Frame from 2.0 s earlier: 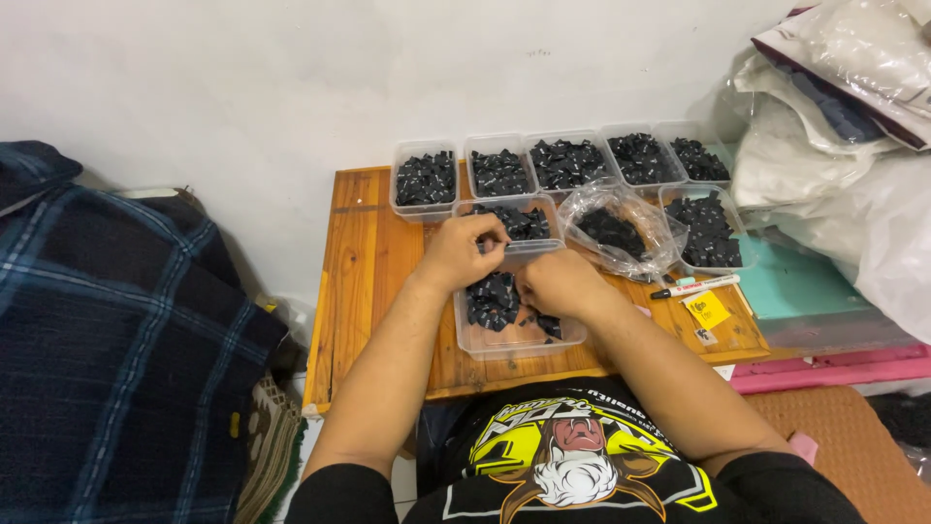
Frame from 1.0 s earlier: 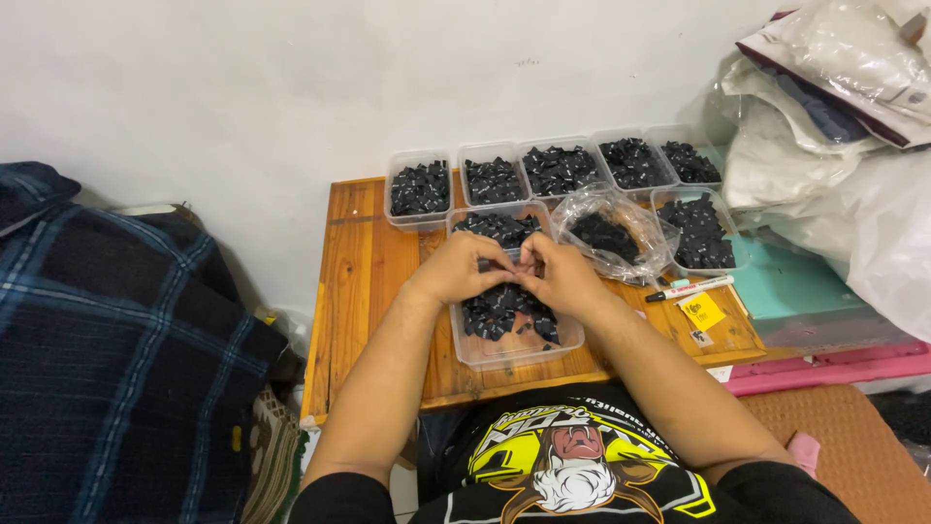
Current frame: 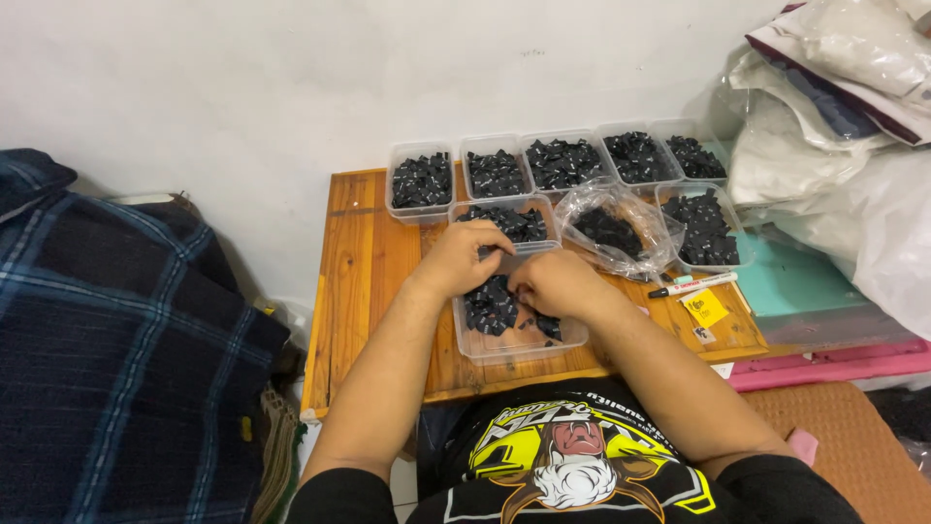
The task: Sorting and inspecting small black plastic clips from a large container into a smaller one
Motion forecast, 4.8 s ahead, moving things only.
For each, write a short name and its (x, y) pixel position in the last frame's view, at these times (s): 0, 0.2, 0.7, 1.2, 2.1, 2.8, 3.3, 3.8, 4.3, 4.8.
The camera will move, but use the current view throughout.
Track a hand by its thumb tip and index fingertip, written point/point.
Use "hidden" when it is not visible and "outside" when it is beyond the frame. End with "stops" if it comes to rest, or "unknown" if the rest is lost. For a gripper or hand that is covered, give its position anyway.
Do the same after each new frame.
small black plastic clip: hidden hidden (515, 269) (518, 265) (477, 220) hidden hidden hidden hidden hidden
small black plastic clip: hidden hidden hidden hidden hidden (522, 258) (520, 263) (512, 257) stops
left hand: (502, 253)/(513, 253) (501, 255)/(509, 255) (513, 275)/(512, 267) (514, 272)/(513, 265) (481, 225)/(485, 219) (502, 251)/(510, 244) (513, 267)/(515, 261) (507, 258)/(503, 253) (496, 253)/(504, 257) (498, 257)/(507, 256)
right hand: (521, 299)/(519, 290) (515, 296)/(513, 282) (520, 275)/(516, 261) (521, 268)/(517, 255) (521, 278)/(515, 260) (524, 267)/(522, 253) (525, 262)/(531, 247) (519, 265)/(519, 253) (525, 296)/(529, 286) (518, 290)/(518, 280)

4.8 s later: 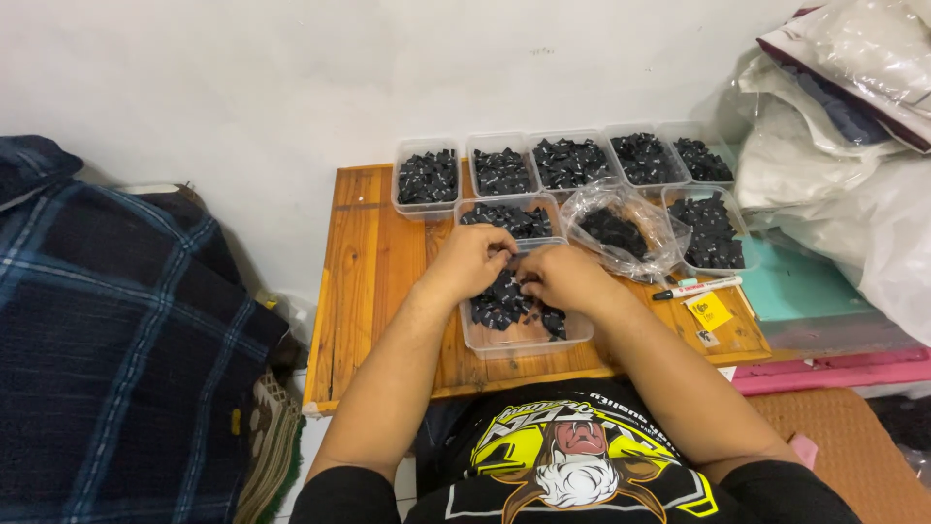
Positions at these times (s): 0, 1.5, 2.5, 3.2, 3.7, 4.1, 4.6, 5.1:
left hand: (505, 255)/(514, 254) (519, 271)/(519, 260) (492, 219)/(496, 209) (511, 235)/(514, 229) (510, 278)/(521, 259) (511, 269)/(513, 263) (513, 269)/(513, 263) (506, 259)/(516, 256)
right hand: (523, 289)/(523, 279) (529, 264)/(523, 254) (522, 289)/(523, 278) (523, 290)/(524, 285) (523, 273)/(519, 265) (526, 275)/(526, 265) (520, 272)/(521, 265) (524, 263)/(526, 261)

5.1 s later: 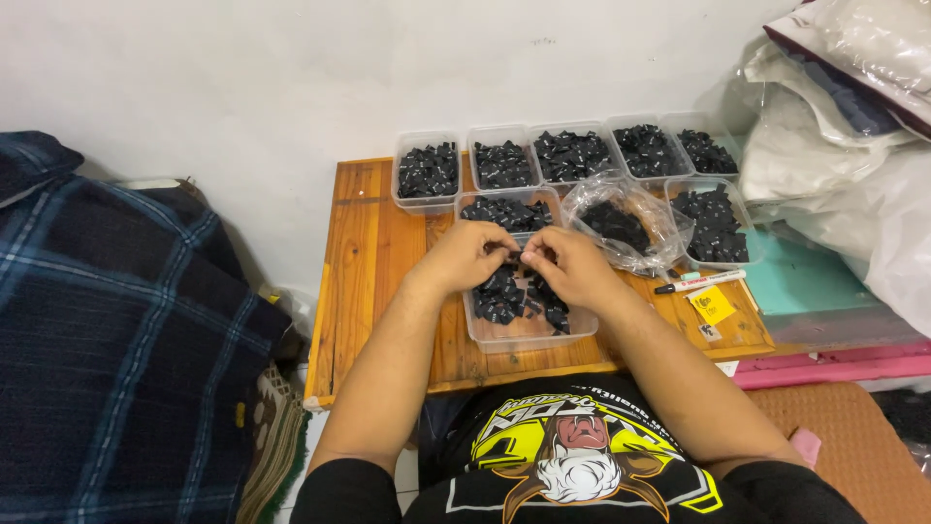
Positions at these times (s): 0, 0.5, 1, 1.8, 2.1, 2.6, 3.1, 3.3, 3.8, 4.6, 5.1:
small black plastic clip: (515, 255) (519, 256) (519, 249) (520, 251) (517, 256) (519, 259) (520, 255) (498, 219) hidden hidden hidden
left hand: (508, 252)/(518, 248) (512, 258)/(517, 254) (513, 250)/(516, 248) (514, 255)/(518, 248) (513, 257)/(518, 249) (516, 262)/(521, 251) (517, 255)/(522, 248) (497, 224)/(502, 218) (487, 220)/(493, 218) (516, 261)/(519, 251) (513, 267)/(518, 252)
right hand: (526, 256)/(528, 254) (526, 267)/(528, 256) (531, 289)/(535, 280) (530, 250)/(521, 230) (524, 260)/(523, 254) (522, 266)/(525, 262) (521, 266)/(525, 247) (515, 279)/(524, 264) (532, 305)/(532, 286) (526, 264)/(524, 255) (521, 269)/(523, 262)

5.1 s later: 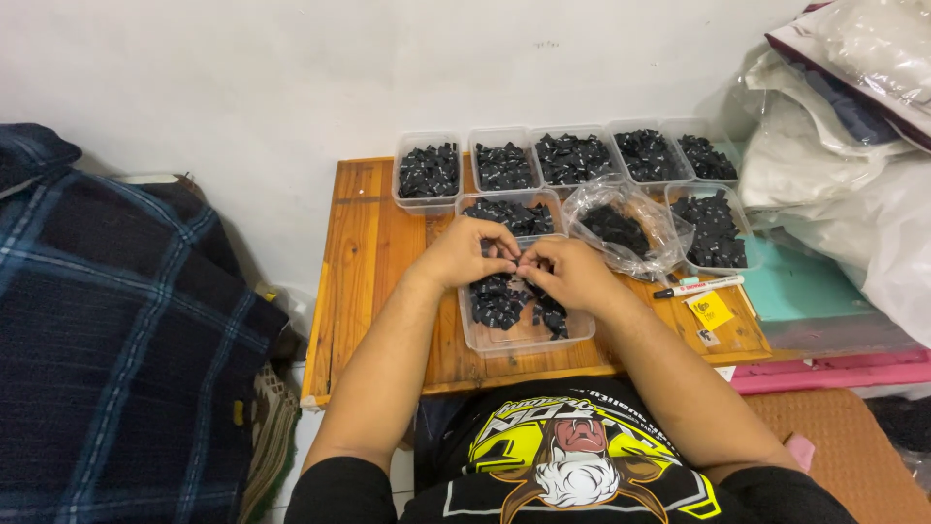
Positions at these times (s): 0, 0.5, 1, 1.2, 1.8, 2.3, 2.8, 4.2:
small black plastic clip: (516, 266) (509, 255) (518, 259) (515, 246) (481, 211) hidden hidden hidden
small black plastic clip: hidden hidden hidden hidden hidden hidden (521, 258) (504, 246)
left hand: (514, 270)/(519, 255) (507, 252)/(514, 251) (514, 260)/(517, 254) (511, 247)/(514, 240) (481, 213)/(490, 206) (494, 223)/(487, 206) (514, 272)/(520, 254) (505, 258)/(512, 253)
right hand: (522, 272)/(524, 265) (523, 278)/(524, 270) (528, 272)/(526, 262) (513, 285)/(515, 268) (528, 305)/(534, 296) (524, 285)/(528, 280) (531, 267)/(535, 255) (528, 286)/(525, 277)

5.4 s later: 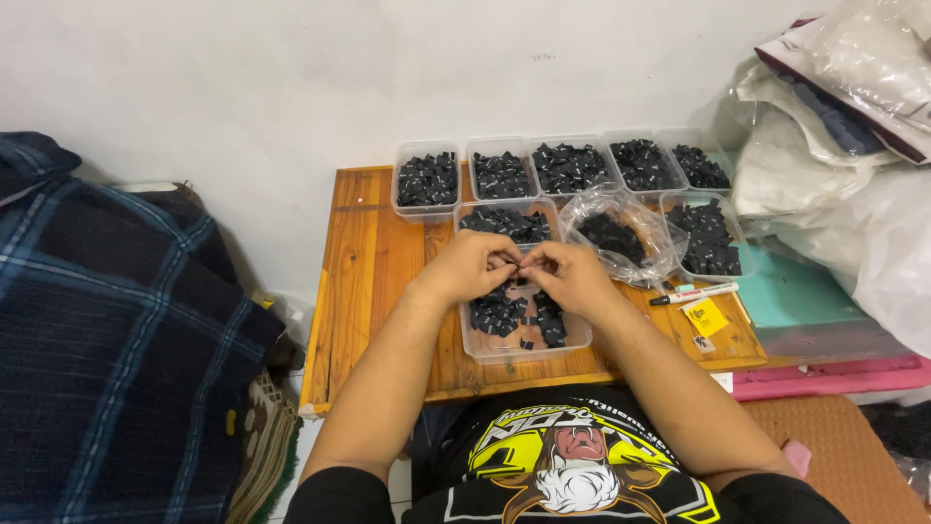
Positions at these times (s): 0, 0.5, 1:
small black plastic clip: (518, 268) (520, 261) (488, 230)
left hand: (513, 269)/(525, 261) (514, 264)/(523, 254) (490, 235)/(493, 226)
right hand: (523, 274)/(522, 265) (524, 271)/(525, 260) (516, 304)/(514, 283)

